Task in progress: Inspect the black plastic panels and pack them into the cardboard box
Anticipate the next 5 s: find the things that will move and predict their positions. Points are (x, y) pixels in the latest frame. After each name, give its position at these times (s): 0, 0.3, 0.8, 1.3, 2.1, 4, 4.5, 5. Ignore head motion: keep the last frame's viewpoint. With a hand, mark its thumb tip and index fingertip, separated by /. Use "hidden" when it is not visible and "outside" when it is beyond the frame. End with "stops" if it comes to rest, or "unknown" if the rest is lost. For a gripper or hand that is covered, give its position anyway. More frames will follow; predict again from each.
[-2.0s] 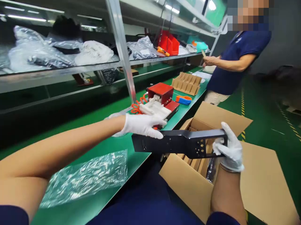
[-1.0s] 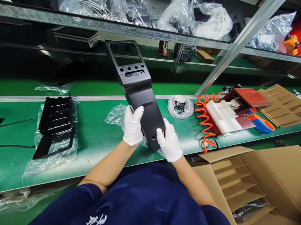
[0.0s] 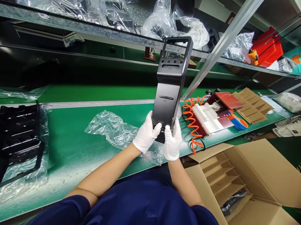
long black plastic panel: (169, 91) (168, 95) (164, 91) (173, 89) (172, 95) (186, 137) (164, 128) (170, 133)
left hand: (162, 124)/(155, 109) (160, 125)/(154, 112) (156, 122)/(153, 122) (167, 125)/(160, 117) (165, 121)/(164, 115) unknown
right hand: (167, 127)/(176, 118) (165, 128)/(173, 120) (159, 127)/(169, 115) (173, 128)/(178, 117) (175, 124)/(178, 115) (180, 128)/(186, 113) (228, 105)/(207, 115) (185, 122)/(179, 119)

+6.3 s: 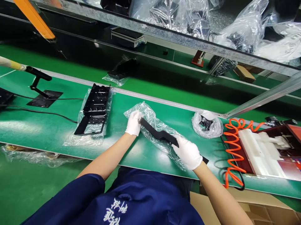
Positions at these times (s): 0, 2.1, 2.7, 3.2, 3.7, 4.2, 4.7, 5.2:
long black plastic panel: (169, 139) (171, 135) (173, 138) (175, 135) (174, 134) (179, 132) (185, 133) (177, 122)
right hand: (174, 144)/(175, 136) (173, 141)/(175, 140) (174, 141)/(176, 140) (176, 142)/(178, 139) (175, 140)/(178, 138) (181, 140)/(183, 134) (187, 143)/(189, 135) (200, 155)/(205, 144)

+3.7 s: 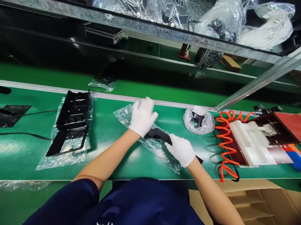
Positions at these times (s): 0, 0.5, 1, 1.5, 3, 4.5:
long black plastic panel: (165, 137) (170, 133) (174, 137) (164, 126) (177, 123) (185, 113)
left hand: (158, 116)/(158, 105) (129, 106)/(125, 96) (147, 127)/(155, 118) (127, 117)/(138, 108) (144, 109)/(154, 99) (179, 132)/(172, 111)
right hand: (167, 142)/(170, 140) (173, 142)/(175, 135) (177, 147)/(179, 137) (193, 155)/(197, 143) (203, 157)/(201, 148) (237, 162)/(227, 147)

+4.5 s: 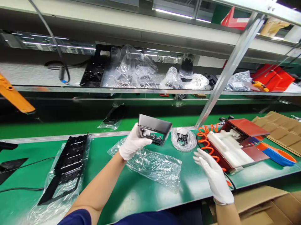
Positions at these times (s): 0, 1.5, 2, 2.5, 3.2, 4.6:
long black plastic panel: (154, 129) (192, 162) (185, 162) (183, 168) (238, 210) (223, 212)
clear plastic bag: (147, 164) (147, 164) (147, 164) (147, 164) (140, 159) (138, 161)
left hand: (152, 140)/(148, 131) (159, 151)/(160, 150) (155, 142)/(157, 145) (155, 151)/(158, 145) (173, 171)/(170, 174) (171, 173)/(169, 178)
right hand: (201, 158)/(197, 150) (233, 173)/(226, 170) (228, 174)/(223, 173) (229, 193)/(232, 197) outside outside/(277, 221)

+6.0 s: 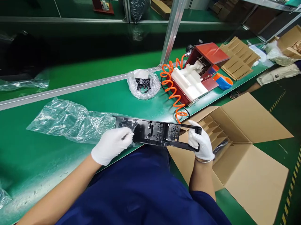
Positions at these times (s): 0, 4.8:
long black plastic panel: (155, 133) (130, 112)
clear plastic bag: (78, 123) (129, 117)
left hand: (129, 135)/(124, 141) (93, 116)/(95, 105)
right hand: (191, 132)/(189, 122) (194, 122)/(184, 111)

